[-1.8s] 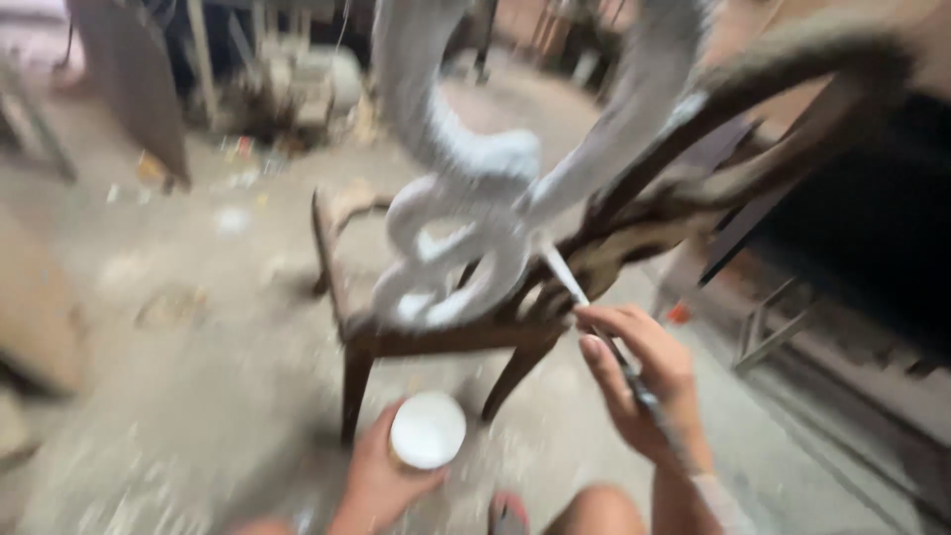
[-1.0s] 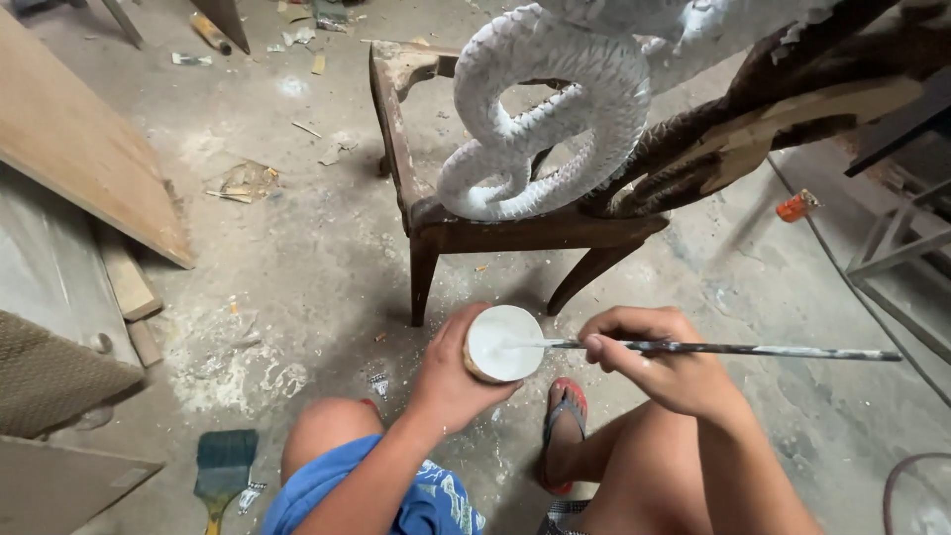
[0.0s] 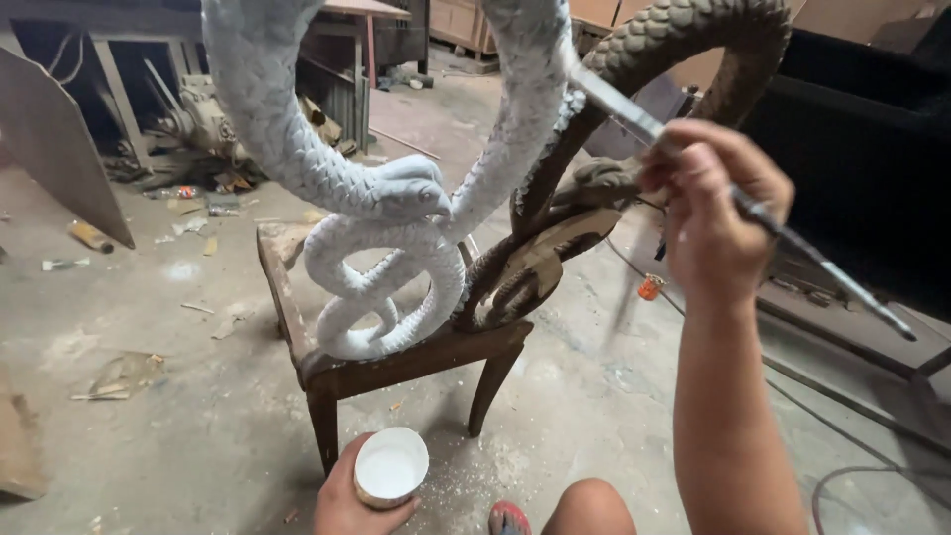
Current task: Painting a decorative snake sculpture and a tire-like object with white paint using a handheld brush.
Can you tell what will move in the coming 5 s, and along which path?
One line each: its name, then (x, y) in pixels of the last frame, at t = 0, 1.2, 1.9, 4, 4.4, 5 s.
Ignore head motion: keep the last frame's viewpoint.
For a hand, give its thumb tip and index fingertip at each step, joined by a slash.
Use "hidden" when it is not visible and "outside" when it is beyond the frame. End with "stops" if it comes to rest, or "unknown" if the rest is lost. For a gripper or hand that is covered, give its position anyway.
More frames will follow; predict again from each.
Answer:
paper cup of white paint: (391, 468) (384, 463) (386, 465) hidden (383, 460) (366, 463)
long thin paintbrush: (736, 198) (748, 178) (778, 152) (782, 122) (753, 146) (712, 168)
right hand: (685, 154)/(672, 137) (694, 120)/(675, 96) (710, 99)/(691, 86) (705, 80)/(684, 73) (699, 108)/(677, 101) (729, 176)/(708, 163)

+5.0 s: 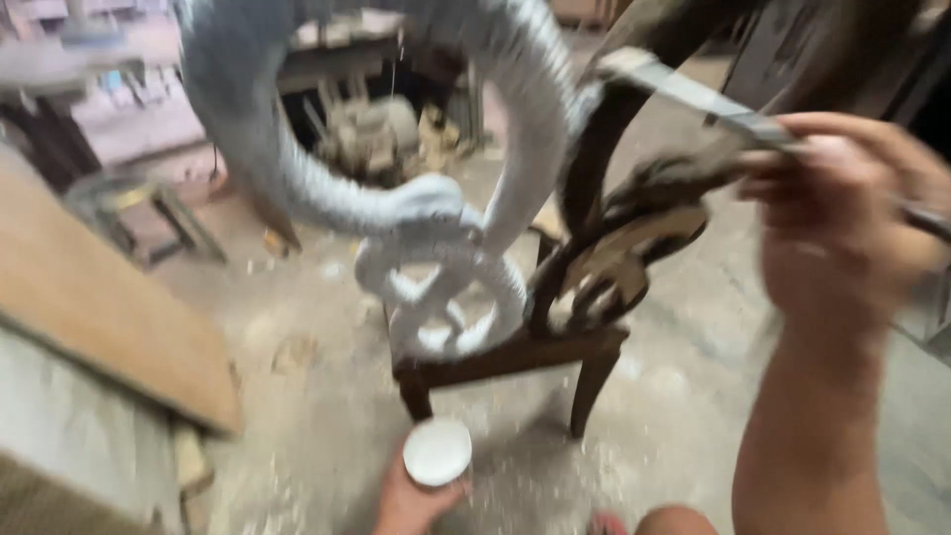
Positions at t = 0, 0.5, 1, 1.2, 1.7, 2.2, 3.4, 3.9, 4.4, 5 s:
paper cup of white paint: (437, 453) (321, 469) (317, 475) (341, 473) (451, 483) (497, 491) (556, 421) (560, 422) (556, 416) (551, 415)
long thin paintbrush: (788, 144) (632, 385) (633, 410) (635, 415) (597, 434) (549, 469) (570, 432) (599, 439) (567, 433) (560, 429)
left hand: (468, 484)/(426, 433) (369, 489)/(301, 452) (359, 487)/(299, 453) (381, 493)/(320, 453) (473, 524)/(438, 452) (510, 530)/(478, 452) outside unknown
right hand: (811, 153)/(783, 137) (646, 381)/(641, 383) (609, 395)/(610, 402) (602, 402)/(598, 403) (545, 406)/(529, 412) (512, 446)/(482, 478) (566, 405)/(534, 405) (564, 409)/(537, 418) (559, 405)/(528, 411) (552, 402)/(520, 406)

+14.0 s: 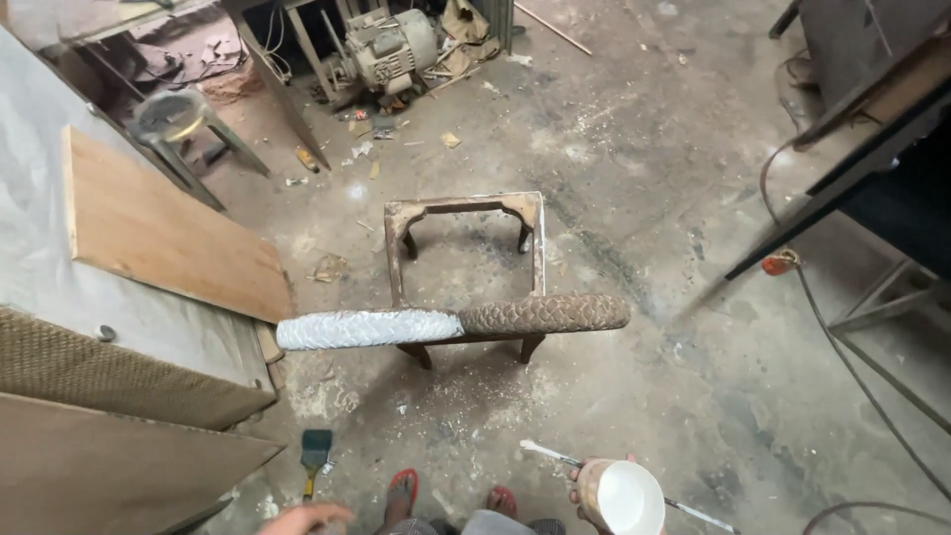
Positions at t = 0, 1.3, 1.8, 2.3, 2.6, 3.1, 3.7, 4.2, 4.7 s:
paper cup of white paint: (623, 498) (293, 464) (306, 459) (316, 436) (300, 453) (299, 459) (322, 466) (332, 475) (334, 474)
long thin paintbrush: (627, 487) (354, 522) (408, 456) (508, 381) (538, 340) (529, 337) (546, 370) (550, 379) (538, 385)
left hand: outside/(358, 514) (303, 495)/(278, 419) (312, 496)/(290, 417) (331, 470)/(303, 395) (320, 486)/(295, 416) (323, 494)/(297, 422) (344, 502)/(319, 433) (355, 512)/(327, 442) (357, 509)/(330, 439)
right hand: (631, 455)/(584, 460) (288, 490)/(302, 495) (329, 450)/(337, 459) (445, 358)/(442, 368) (465, 319)/(465, 335) (450, 317)/(446, 332) (480, 333)/(477, 344) (484, 344)/(476, 344) (484, 347)/(480, 353)

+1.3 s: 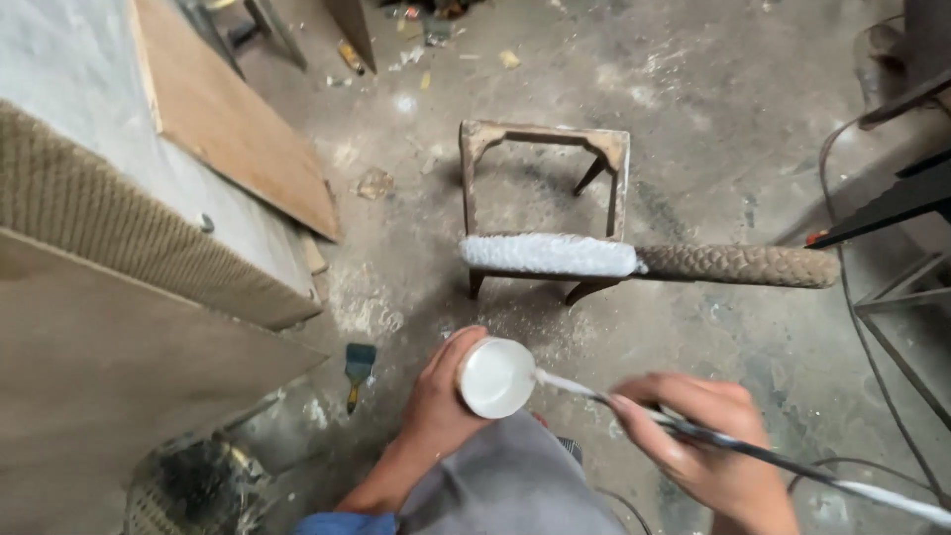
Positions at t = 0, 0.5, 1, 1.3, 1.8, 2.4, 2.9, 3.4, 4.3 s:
paper cup of white paint: (495, 377) (514, 374) (527, 353) (497, 368) (490, 373) (499, 381) (502, 391) (506, 390) (515, 384)
long thin paintbrush: (728, 443) (724, 385) (799, 323) (813, 285) (818, 281) (788, 316) (782, 324) (753, 329) (778, 321)
left hand: (502, 407)/(481, 331) (517, 409)/(499, 332) (539, 387)/(515, 311) (521, 401)/(485, 331) (517, 408)/(482, 337) (527, 417)/(489, 350) (530, 427)/(491, 359) (533, 425)/(495, 357) (541, 420)/(511, 351)
right hand: (614, 405)/(621, 411) (605, 369)/(602, 379) (711, 292)/(697, 301) (717, 254)/(709, 271) (716, 250)/(702, 265) (712, 270)/(701, 281) (709, 282)/(695, 281) (697, 285)/(685, 290) (704, 281)/(687, 286)

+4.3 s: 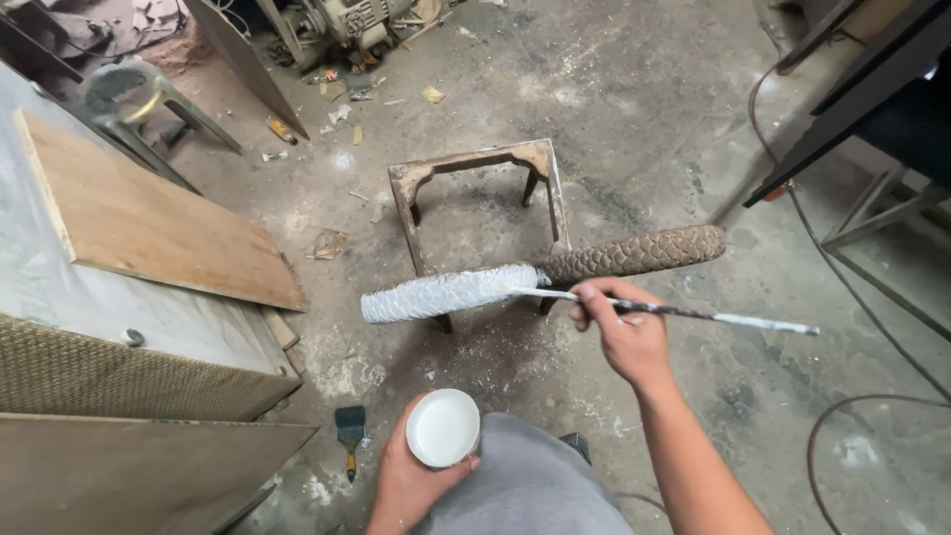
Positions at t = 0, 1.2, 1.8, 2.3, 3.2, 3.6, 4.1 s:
paper cup of white paint: (444, 429) (445, 435) (443, 439) (432, 444) (419, 458) (415, 450) (425, 426)
long thin paintbrush: (660, 309) (631, 380) (596, 395) (592, 419) outside (685, 328) (529, 448)
left hand: (476, 461)/(436, 396) (475, 468)/(437, 402) (471, 474)/(434, 405) (457, 481)/(421, 409) (447, 496)/(416, 423) (444, 483)/(406, 416) (444, 452)/(407, 384)
right hand: (583, 287)/(572, 294) (573, 348)/(559, 346) (546, 360)/(521, 347) (535, 375)/(516, 366) outside (645, 306)/(603, 295) (430, 443)/(438, 440)

